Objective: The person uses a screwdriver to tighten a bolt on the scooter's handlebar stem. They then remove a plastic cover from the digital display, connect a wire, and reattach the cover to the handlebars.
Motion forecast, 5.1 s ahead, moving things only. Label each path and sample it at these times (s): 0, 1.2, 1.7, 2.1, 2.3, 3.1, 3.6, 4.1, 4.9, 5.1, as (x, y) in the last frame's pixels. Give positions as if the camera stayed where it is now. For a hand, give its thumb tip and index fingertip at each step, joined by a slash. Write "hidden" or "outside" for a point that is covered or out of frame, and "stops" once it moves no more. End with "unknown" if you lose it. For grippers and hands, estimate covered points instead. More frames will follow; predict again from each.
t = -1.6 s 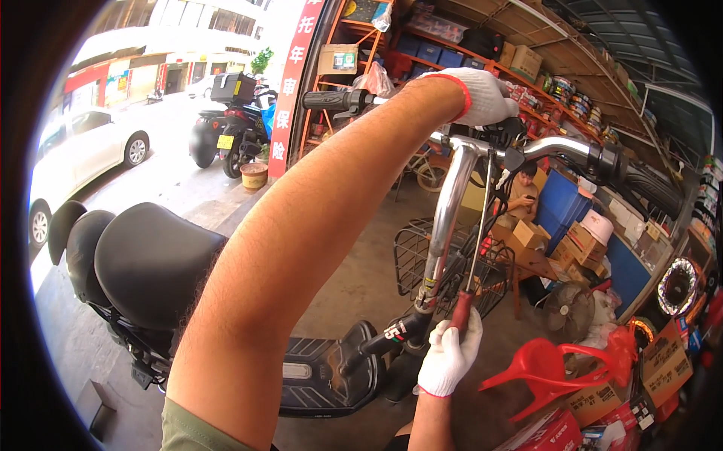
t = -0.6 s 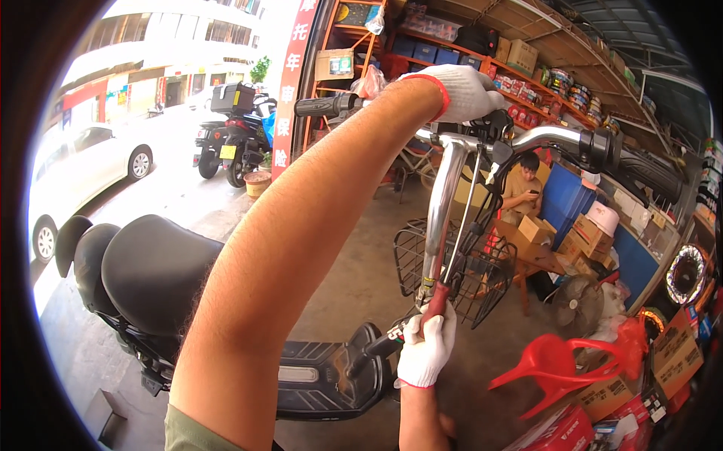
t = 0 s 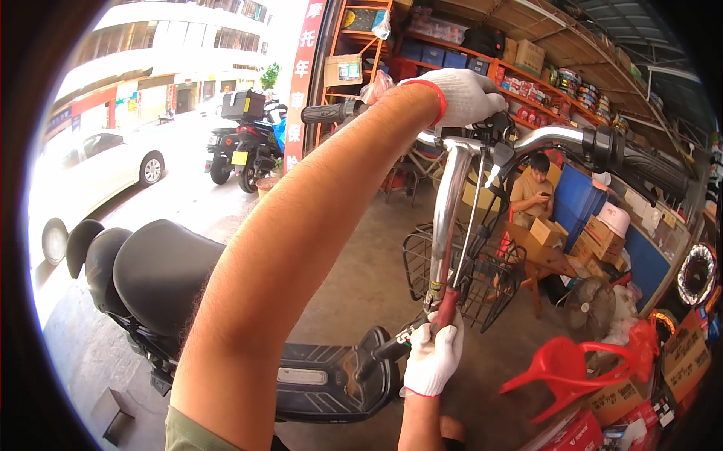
right hand: (456, 323)/(446, 304) (463, 328)/(434, 309) (464, 328)/(435, 306) (455, 319)/(458, 300) (464, 329)/(443, 307) (444, 323)/(459, 300) (460, 328)/(441, 310) (456, 317)/(463, 298) (437, 319)/(452, 297) (435, 320)/(444, 297)

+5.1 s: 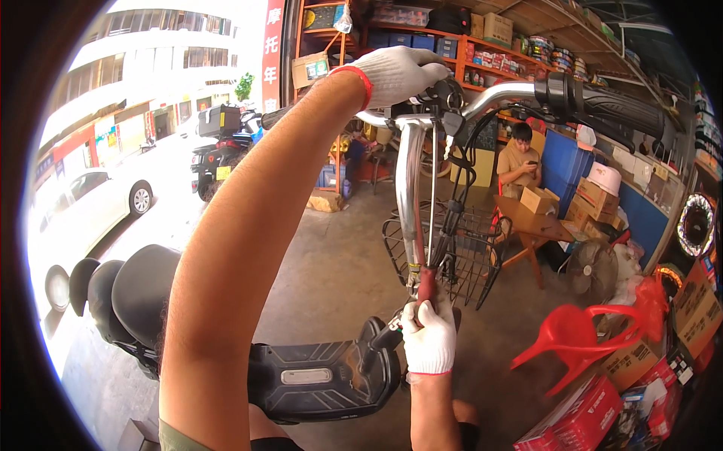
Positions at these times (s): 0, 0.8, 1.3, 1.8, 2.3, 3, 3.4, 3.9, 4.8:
long red-handled screwdriver: (430, 240) (410, 236) (411, 236) (406, 266) (378, 330) (355, 353) (353, 369) (377, 388) (372, 384)
left hand: (442, 70)/(435, 69) (431, 67)/(431, 62) (434, 67)/(428, 62) (416, 55)/(404, 54) (193, 210)/(191, 207) (185, 247)/(187, 244) (174, 259)/(177, 235) (348, 390)/(345, 374) (342, 377)/(340, 375)
right hand: (419, 303)/(426, 278) (406, 300)/(416, 278) (408, 305)/(409, 280) (397, 338)/(400, 312) (387, 391)/(384, 367) (367, 386)/(362, 378) (368, 406)/(364, 396) (387, 428)/(388, 415) (387, 427)/(385, 414)

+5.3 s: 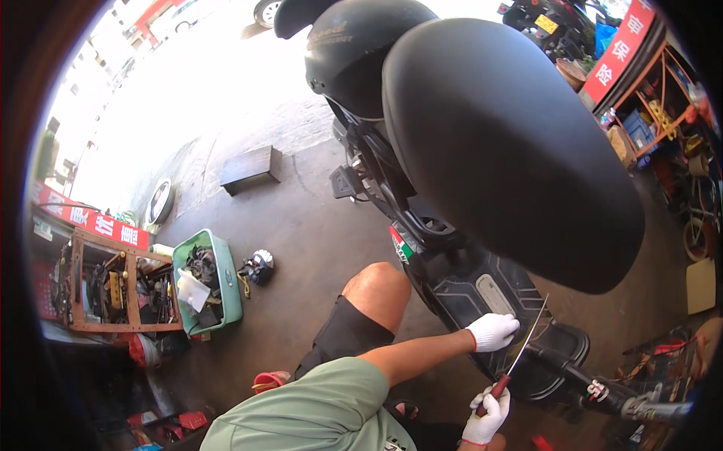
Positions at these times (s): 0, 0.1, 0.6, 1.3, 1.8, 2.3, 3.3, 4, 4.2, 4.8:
long red-handled screwdriver: (516, 359) (522, 366) (487, 434) (380, 390) (247, 344) (123, 265) hidden hidden hidden hidden
left hand: (511, 335)/(512, 330) (511, 333)/(512, 329) (415, 304)/(412, 305) (197, 407)/(204, 405) (167, 411)/(171, 411) (164, 387)/(168, 387) (69, 300)/(68, 297) (86, 216)/(91, 216) (132, 230)/(145, 224) (564, 428)/(555, 403)
right hand: (487, 398)/(496, 385) (490, 411)/(500, 399) outside (412, 415)/(415, 423) (262, 366)/(273, 365) (127, 272)/(131, 262) (197, 268)/(214, 257) (272, 364)/(293, 356) (345, 392)/(359, 379) unknown

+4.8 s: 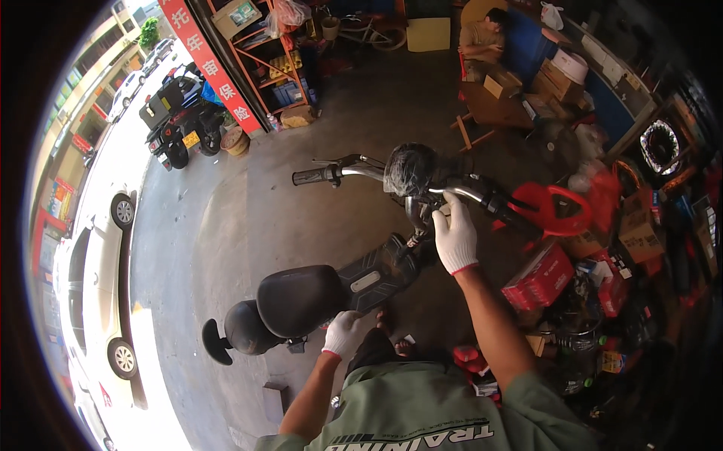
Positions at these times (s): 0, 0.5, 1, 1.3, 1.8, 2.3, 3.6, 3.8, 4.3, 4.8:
ignition keys: (435, 205) (430, 202) (423, 214) (424, 219) (424, 223) (421, 223) hidden hidden hidden hidden
left hand: (359, 319)/(359, 315) (304, 173)/(301, 178) (327, 134)/(323, 137) (341, 123)/(338, 126) (340, 124)/(338, 125) (338, 124)/(337, 124) (410, 191)/(407, 190) (412, 191)/(407, 192) (413, 193)/(407, 191) (423, 204)/(404, 183)
right hand: (438, 211)/(445, 196) (433, 203)/(437, 202) (420, 216)/(431, 215) (416, 221)/(431, 222) (423, 224)/(434, 228) (420, 225)/(419, 225) (445, 162)/(444, 172) (446, 161)/(445, 174) (446, 157)/(445, 172) (432, 154)/(429, 160)

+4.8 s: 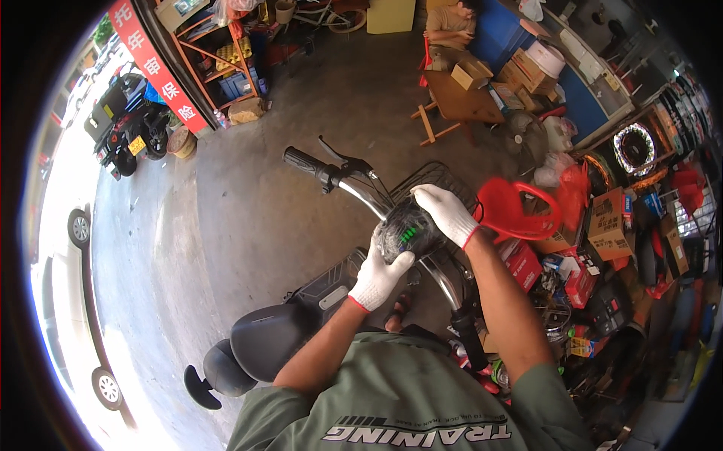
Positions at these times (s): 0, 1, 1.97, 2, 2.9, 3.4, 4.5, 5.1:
clear plastic display cover: (409, 230) (412, 225) (415, 224) (415, 224) (426, 223) (424, 225) (411, 228) (417, 229)
left hand: (410, 256)/(384, 224) (420, 248)/(381, 225) (413, 245)/(399, 219) (413, 245)/(399, 219) (414, 246)/(398, 220) (407, 246)/(396, 224) (360, 235)/(368, 229) (377, 219)/(383, 214)
right hand: (418, 192)/(412, 195) (423, 193)/(411, 198) (417, 192)/(405, 200) (417, 192)/(405, 200) (489, 231)/(483, 236) (477, 274)/(470, 279) (493, 283)/(485, 280) (481, 286)/(476, 279)

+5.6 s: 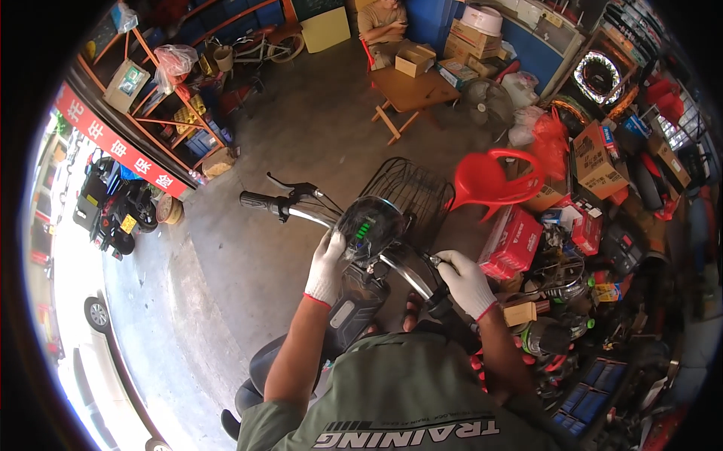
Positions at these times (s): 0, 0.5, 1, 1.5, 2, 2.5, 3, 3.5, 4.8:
clear plastic display cover: (368, 229) (364, 229) (361, 229) (345, 213) (359, 225) (354, 233) (354, 221) (351, 218) (370, 210)
left hand: (336, 234)/(348, 226) (319, 260)/(329, 257) (330, 222)/(333, 238) (326, 175)/(331, 190) (319, 236)/(327, 243) (370, 272)/(370, 269) (367, 281)/(368, 271) (344, 275)/(350, 268) (357, 298)/(364, 293)
right hand: (442, 263)/(440, 257) (444, 258)/(439, 251) (417, 232)/(412, 224) (339, 234)/(348, 196) (360, 217)/(368, 214) (362, 225)/(355, 220) (374, 247)/(371, 247) (361, 266)/(361, 265) (396, 232)/(407, 233)

